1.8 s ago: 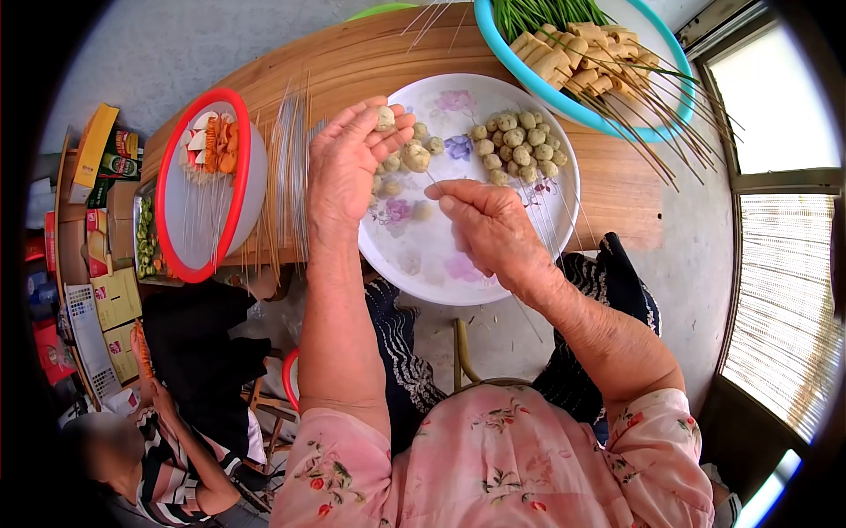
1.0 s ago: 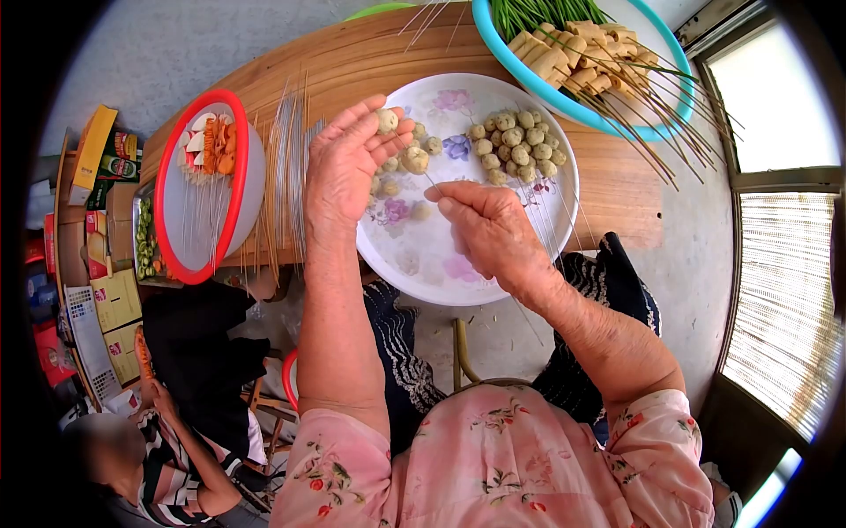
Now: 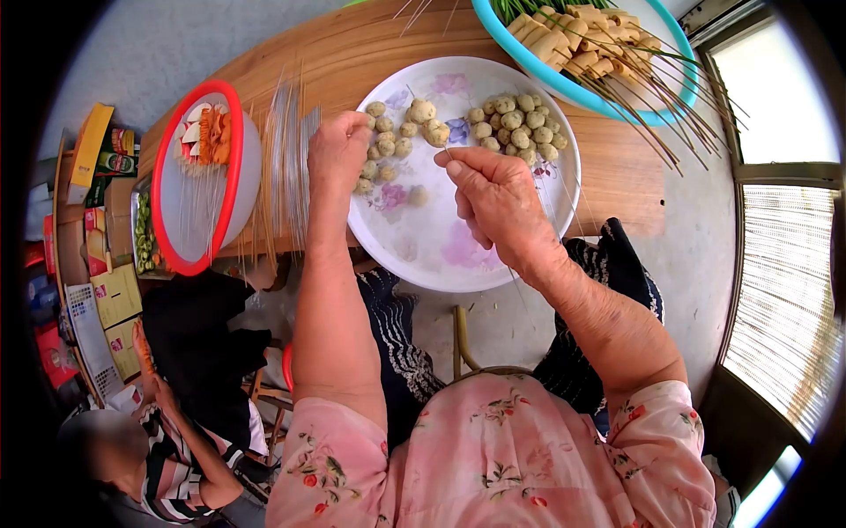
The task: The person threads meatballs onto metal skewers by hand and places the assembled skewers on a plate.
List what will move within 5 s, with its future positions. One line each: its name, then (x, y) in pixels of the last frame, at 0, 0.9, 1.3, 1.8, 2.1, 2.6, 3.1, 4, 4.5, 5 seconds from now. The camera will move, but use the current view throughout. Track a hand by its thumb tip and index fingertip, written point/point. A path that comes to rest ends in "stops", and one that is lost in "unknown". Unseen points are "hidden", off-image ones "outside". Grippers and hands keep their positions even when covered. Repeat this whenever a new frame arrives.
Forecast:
metal skewer with meatballs: (442, 145) (430, 159) (427, 164) (429, 167) (432, 164) (440, 166) (443, 153) (420, 182) (422, 182) (420, 172)
pale green meatball: (422, 111) (408, 126) (402, 132) (403, 133) (407, 127) (416, 133) (422, 119) (394, 150) (395, 149) (392, 134)
pale green meatball: hidden (370, 104) (373, 106) (380, 107) (392, 110) (403, 114) (409, 99) (380, 132) (380, 132) (375, 116)
pale green meatball: hidden hidden hidden hidden hidden hidden (360, 141) (356, 113) (364, 112) (362, 101)
left hand: (369, 134)/(362, 121) (358, 101)/(366, 92) (359, 99)/(364, 93) (369, 100)/(373, 89) (378, 102)/(382, 88) (387, 103)/(393, 88) (351, 149)/(348, 132) (340, 104)/(352, 99) (348, 101)/(353, 93) (346, 94)/(348, 81)
right hand: (451, 163)/(437, 165) (443, 176)/(429, 177) (440, 183)/(425, 184) (438, 184)/(426, 188) (440, 180)/(436, 197) (440, 177)/(439, 194) (450, 170)/(448, 184) (435, 196)/(431, 213) stops

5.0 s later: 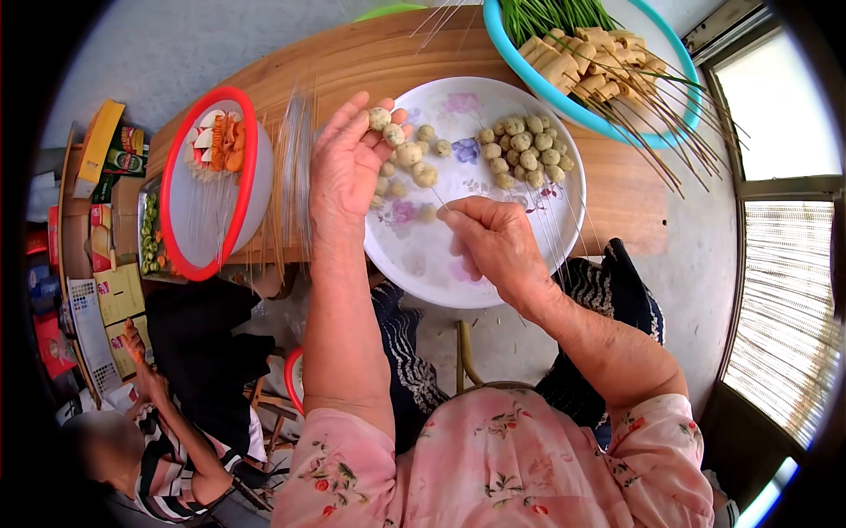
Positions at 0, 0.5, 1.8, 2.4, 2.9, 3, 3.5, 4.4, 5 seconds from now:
metal skewer with meatballs: (435, 191) (454, 192) (519, 192) stops
pale green meatball: (408, 153) (436, 162) hidden hidden hidden hidden hidden hidden hidden
pale green meatball: (393, 135) (425, 142) hidden hidden hidden hidden hidden hidden hidden
pale green meatball: (379, 119) (411, 124) hidden hidden hidden hidden hidden hidden hidden
left hand: (365, 111)/(365, 98) (397, 117)/(405, 100) (335, 133)/(338, 127) (322, 210)/(314, 209) (318, 208)/(314, 208) (319, 206)/(314, 208) (325, 206)/(319, 208) (336, 203)/(326, 203) (353, 175)/(345, 158)
right hand: (449, 216)/(442, 225) (458, 205)/(451, 216) (511, 225)/(514, 208) (471, 234)/(468, 226) (463, 234)/(460, 227) (462, 234)/(458, 227) (459, 238)/(455, 230) (456, 241)/(450, 237) (454, 231)/(446, 232)

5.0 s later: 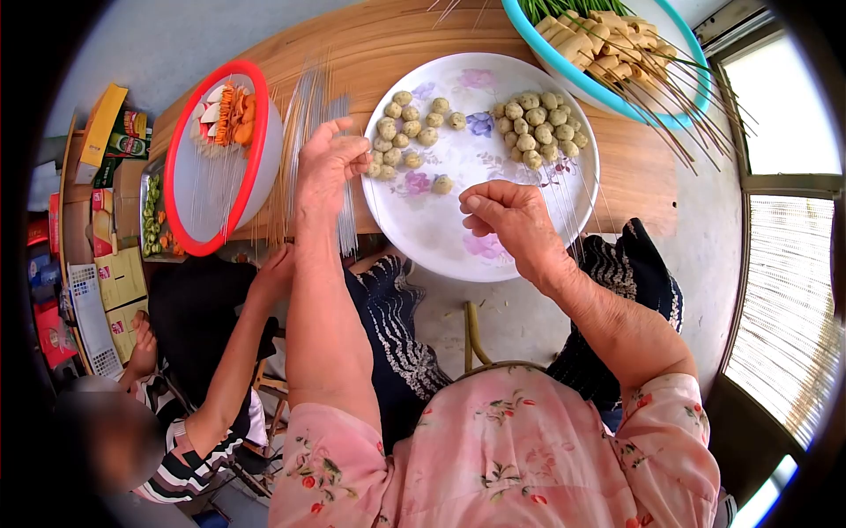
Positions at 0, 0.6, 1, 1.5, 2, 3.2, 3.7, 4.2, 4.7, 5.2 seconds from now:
thin metal skewer: (360, 158) (527, 144) (531, 147) (530, 153) (467, 156) (468, 154) (487, 147) (499, 134) (500, 139) (572, 149)
pale green meatball: (442, 185) (443, 174) (444, 167) (445, 158) (418, 103) (429, 99) (467, 113) (494, 115) (495, 118) (582, 132)
left hand: (367, 141)/(358, 126) (478, 186)/(475, 179) (474, 172)/(471, 162) (448, 166)/(446, 146) (404, 92)/(420, 93) (413, 87)/(436, 91) (450, 95)/(473, 103) (422, 119)/(413, 116) (436, 142)/(429, 131) (448, 102)/(444, 97)
right hand: (471, 198)/(462, 200) (532, 141)/(514, 140) (540, 136)/(518, 140) (522, 144)/(506, 138) (480, 183)/(471, 175) (480, 181)/(472, 173) (490, 166)/(480, 157) (500, 153)/(490, 154) (504, 157)/(493, 163) (569, 152)/(546, 153)

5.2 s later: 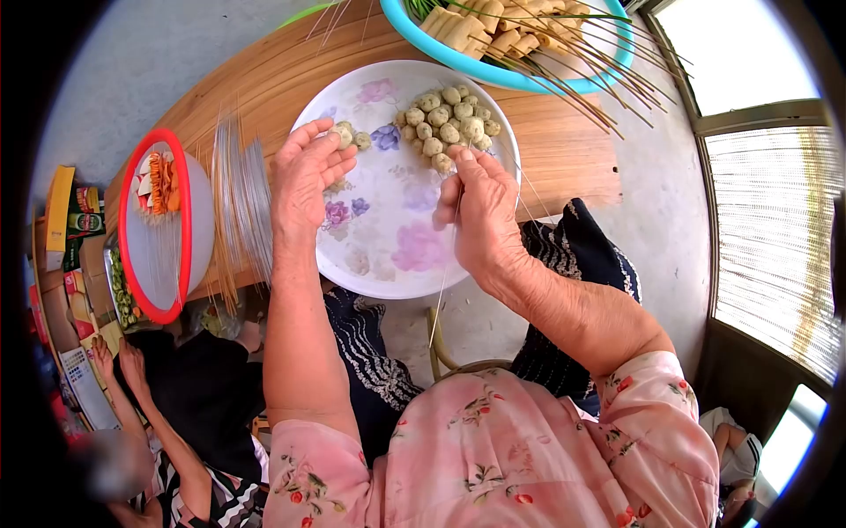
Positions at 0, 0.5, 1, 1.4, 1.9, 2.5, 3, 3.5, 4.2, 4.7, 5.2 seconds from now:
thin metal skewer: (467, 149) (372, 190) (372, 190) (382, 175) (380, 167) (381, 169) (370, 188) (364, 198) (379, 188) stops
pale green meatball: (472, 128) (357, 170) (358, 172) (371, 161) (364, 147) (366, 149) (353, 169) (346, 180) (369, 176) stops
pale green meatball: (341, 136) (329, 128) (328, 129) (362, 138) (352, 129) (354, 131) (338, 151) (331, 164) (355, 156) stops
pale green meatball: hidden hidden hidden hidden (322, 189) (315, 165) (309, 144) (303, 139) (336, 139) stops
left hand: (335, 132)/(335, 126) (311, 124)/(325, 121) (309, 125)/(323, 124) (343, 128)/(358, 127) (308, 130)/(312, 136) (339, 188)/(341, 172) (304, 132)/(312, 131) (296, 130)/(307, 128) (327, 131)/(329, 121) (312, 175)/(305, 164) (306, 153)/(305, 146)
right hand: (462, 153)/(441, 160) (377, 204)/(374, 217) (380, 207)/(373, 221) (385, 186)/(380, 203) (386, 189)/(382, 199) (388, 189)/(384, 201) (379, 206)/(375, 217) (375, 216)/(371, 225) (379, 199)/(376, 210) stops

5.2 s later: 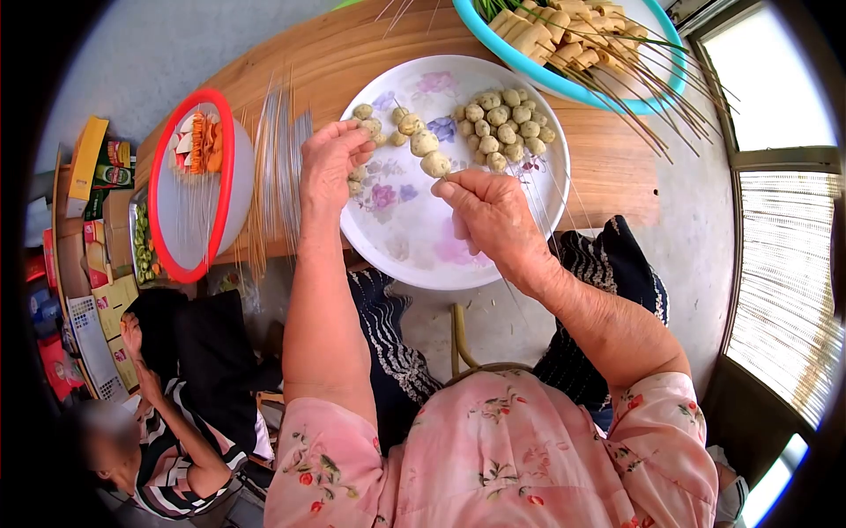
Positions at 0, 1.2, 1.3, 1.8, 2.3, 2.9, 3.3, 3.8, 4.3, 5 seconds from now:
thin metal skewer: (443, 178) (427, 189) (428, 184) (435, 182) (486, 167) (528, 158) (515, 166) hidden hidden hidden
pale green meatball: (435, 164) (418, 177) (421, 172) (428, 168) (475, 147) hidden hidden hidden hidden hidden
pale green meatball: (423, 143) (404, 157) (407, 152) (416, 147) (463, 126) hidden hidden hidden hidden hidden
pale green meatball: (410, 125) (388, 137) (390, 132) (403, 129) (452, 110) hidden hidden hidden hidden hidden
pale green meatball: (369, 128) (372, 116) (379, 114) (390, 113) (441, 94) hidden hidden hidden hidden hidden
left hand: (364, 132)/(362, 125) (359, 108)/(373, 109) (365, 109)/(380, 108) (375, 108)/(387, 106) (374, 100)/(385, 102) (334, 109)/(348, 106) (288, 156)/(291, 155) (301, 203)/(293, 204) stops
right hand: (442, 189)/(438, 200) (431, 199)/(433, 214) (432, 196)/(435, 211) (437, 193)/(440, 201) (496, 187)/(493, 184) (536, 170)/(541, 177) (519, 185)/(523, 172) (468, 208)/(469, 198) (460, 214)/(458, 204) (445, 224)/(445, 216)

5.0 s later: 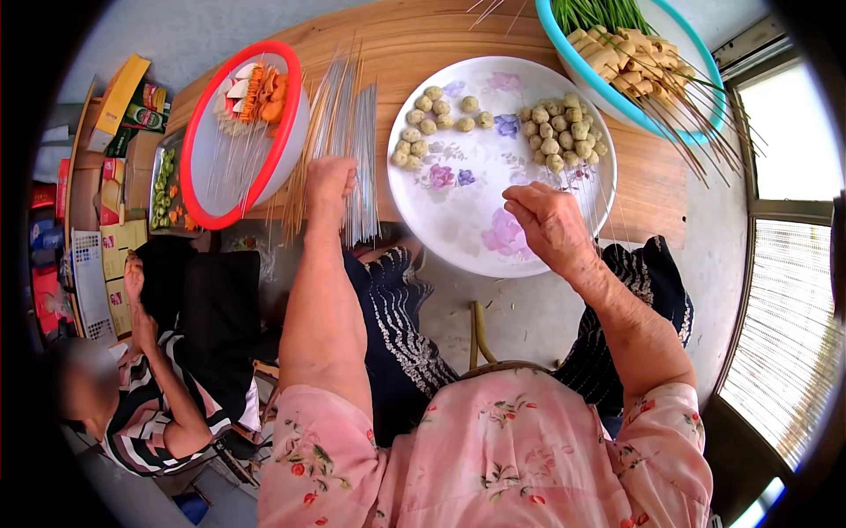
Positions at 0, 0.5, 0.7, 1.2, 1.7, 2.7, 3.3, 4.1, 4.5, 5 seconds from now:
thin metal skewer: (353, 165) (351, 168) (352, 168) (502, 156) (562, 152) (513, 152) (530, 147) (545, 138) (530, 153) hidden
pale green meatball: hidden hidden hidden hidden hidden (468, 86) (513, 108) (536, 106) (516, 121) hidden
left hand: (352, 162)/(349, 168) (350, 162)/(345, 167) (350, 163)/(347, 168) (489, 170)/(483, 176) (474, 133)/(471, 112) (457, 75)/(463, 74) (504, 92)/(497, 90) (487, 126)/(487, 108) (463, 86)/(467, 86) (472, 85)/(476, 84)

